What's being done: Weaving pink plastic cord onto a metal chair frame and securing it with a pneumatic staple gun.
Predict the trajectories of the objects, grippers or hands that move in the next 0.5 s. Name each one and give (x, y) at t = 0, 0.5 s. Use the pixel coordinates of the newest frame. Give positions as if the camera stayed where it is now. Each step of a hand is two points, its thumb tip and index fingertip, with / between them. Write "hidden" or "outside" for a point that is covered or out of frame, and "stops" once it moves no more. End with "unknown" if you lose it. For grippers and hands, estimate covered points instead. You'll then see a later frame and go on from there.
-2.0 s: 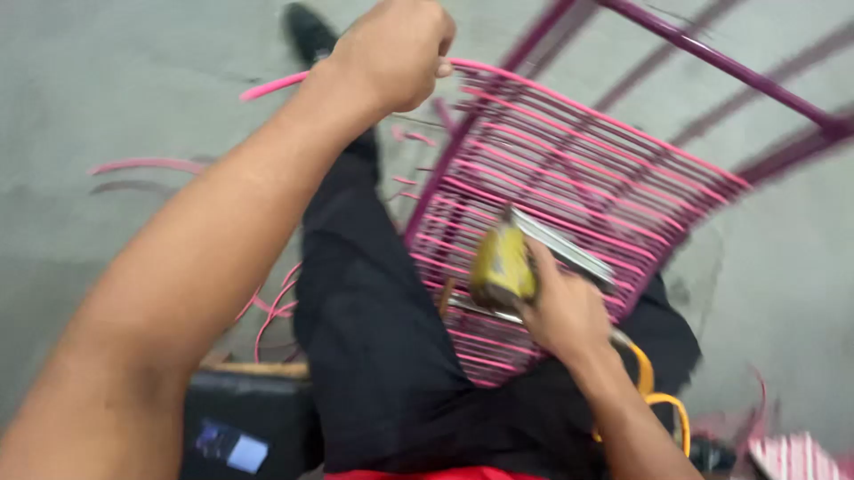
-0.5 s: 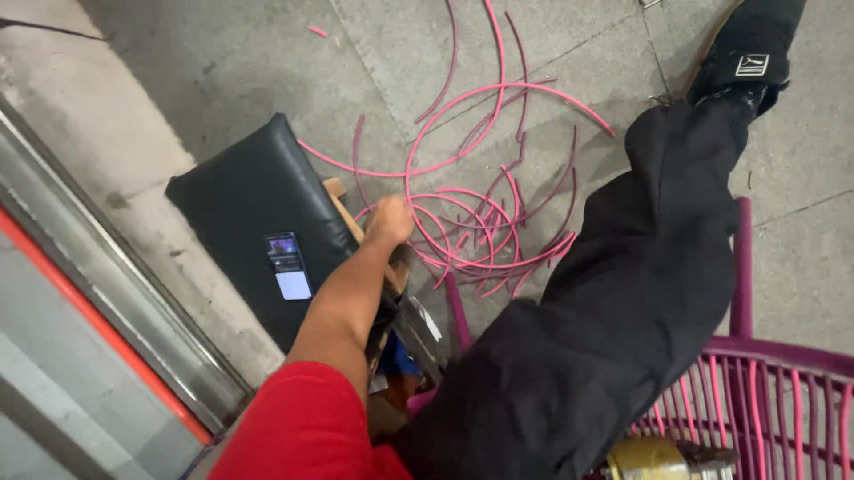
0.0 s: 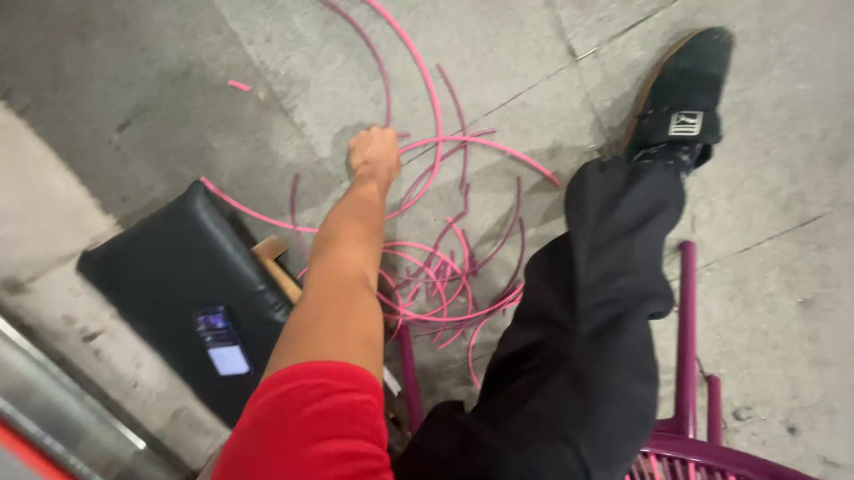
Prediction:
left hand: (384, 150)/(383, 146) (436, 234)/(434, 234)

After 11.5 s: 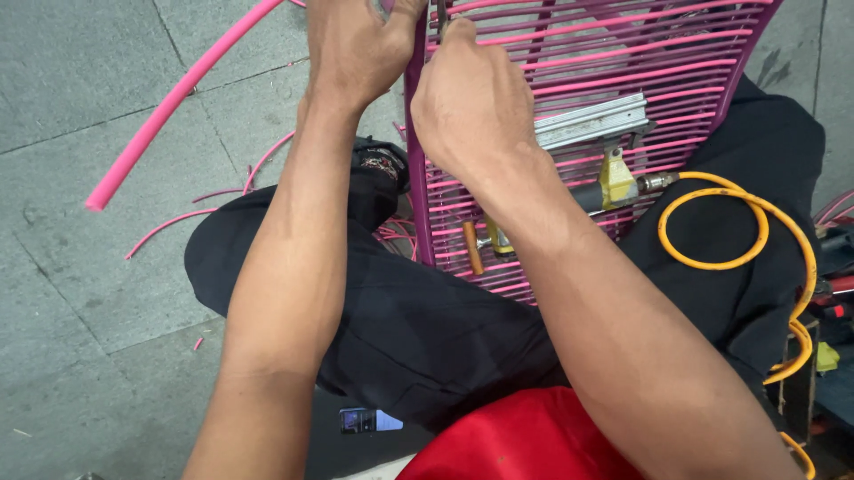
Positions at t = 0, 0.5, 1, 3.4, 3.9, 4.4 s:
small hand pliers: (439, 19) (440, 16) (445, 127) (436, 13) (450, 132) (441, 115)
right hand: (443, 70)/(466, 47) (445, 69)/(467, 42) (423, 70)/(426, 59) (439, 65)/(462, 17) (430, 63)/(427, 53) (432, 45)/(431, 72)

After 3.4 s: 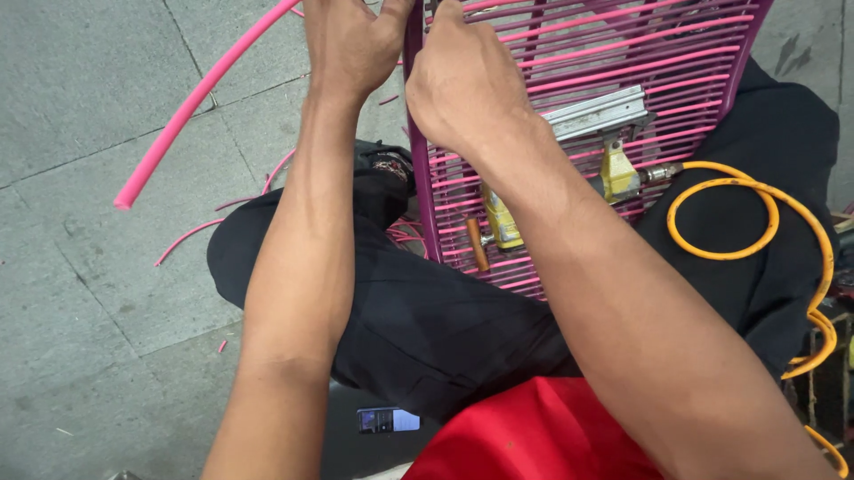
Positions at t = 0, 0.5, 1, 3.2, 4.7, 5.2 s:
pink plastic cord strand: hidden hidden hidden (210, 81) hidden (208, 52)
small hand pliers: (432, 8) (451, 129) (443, 113) (450, 111) (440, 3) (462, 116)
right hand: (437, 61)/(460, 11) (427, 59)/(425, 49) (430, 41)/(430, 68) (436, 49)/(442, 61) (448, 49)/(465, 10) (449, 41)/(446, 40)

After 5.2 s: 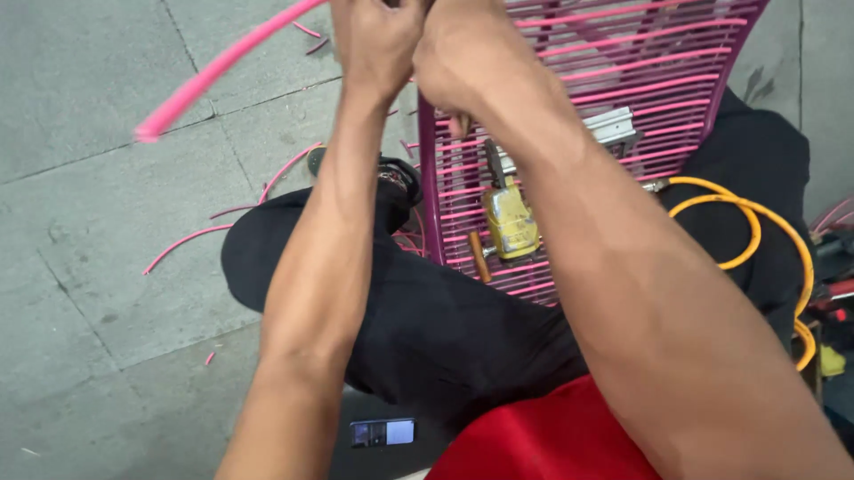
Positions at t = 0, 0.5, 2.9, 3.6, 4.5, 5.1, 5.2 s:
purple metal chair frame with pink weave: (594, 87) (590, 80) (553, 89) stops
pink plastic cord strand: (227, 60) (304, 24) outside stops
long purple plastic cord: hidden hidden hidden (460, 214) (362, 314) (486, 325) (497, 338)
short purple cord piece: hidden hidden (371, 61) (572, 323) (602, 291) (678, 267) (684, 257)
small hand pliers: (460, 124) (462, 98) hidden hidden hidden hidden hidden
left hand: outside outside (387, 55)/(369, 55) (504, 281)/(539, 275) (469, 304)/(448, 287) (616, 281)/(597, 270) (620, 284)/(605, 273)
right hand: (448, 54)/(445, 53) (449, 64)/(452, 81) unknown

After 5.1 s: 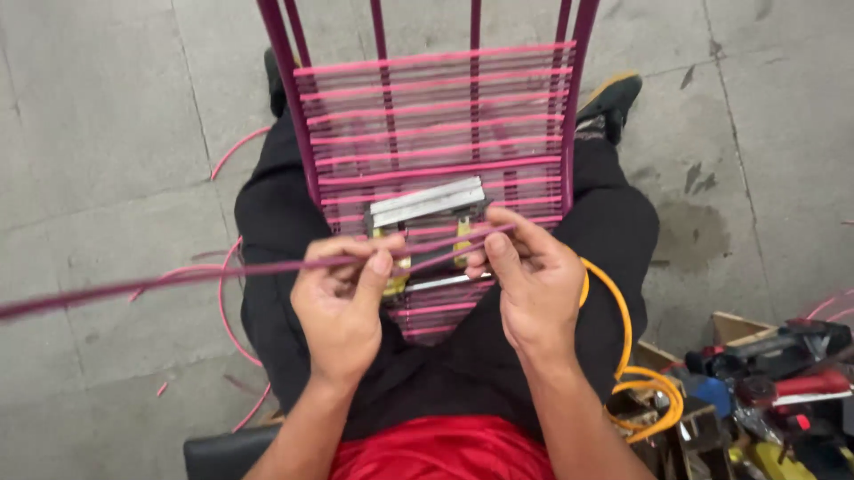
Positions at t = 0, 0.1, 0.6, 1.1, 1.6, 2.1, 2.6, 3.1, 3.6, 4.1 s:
yellow pneumatic staple gun: (427, 233) (427, 233) (427, 233) (427, 233) (427, 233) (440, 232) (443, 233) (598, 129) (583, 116) (578, 116)
long purple plastic cord: (254, 269) (268, 284) (321, 300) (307, 309) (362, 211) (412, 131) (406, 130) (401, 138) (403, 150) (398, 149)
short purple cord piece: (447, 256) (455, 249) (457, 244) (464, 229) hidden hidden hidden hidden hidden hidden
left hand: (382, 257)/(368, 247) (392, 263)/(380, 252) (431, 294)/(434, 289) (449, 237)/(455, 238) (506, 121)/(513, 121) (547, 41)/(540, 47) (534, 49)/(534, 48) (520, 56)/(522, 51) (523, 60)/(516, 63) (522, 64)/(517, 63)
right hand: (493, 237)/(489, 212) (499, 233)/(497, 210) (497, 221)/(496, 206) (470, 230)/(471, 212) (516, 175)/(518, 157) (427, 265)/(413, 244) (434, 270)/(417, 243) (558, 165)/(566, 157) (546, 146)/(557, 125) (541, 145)/(554, 125)

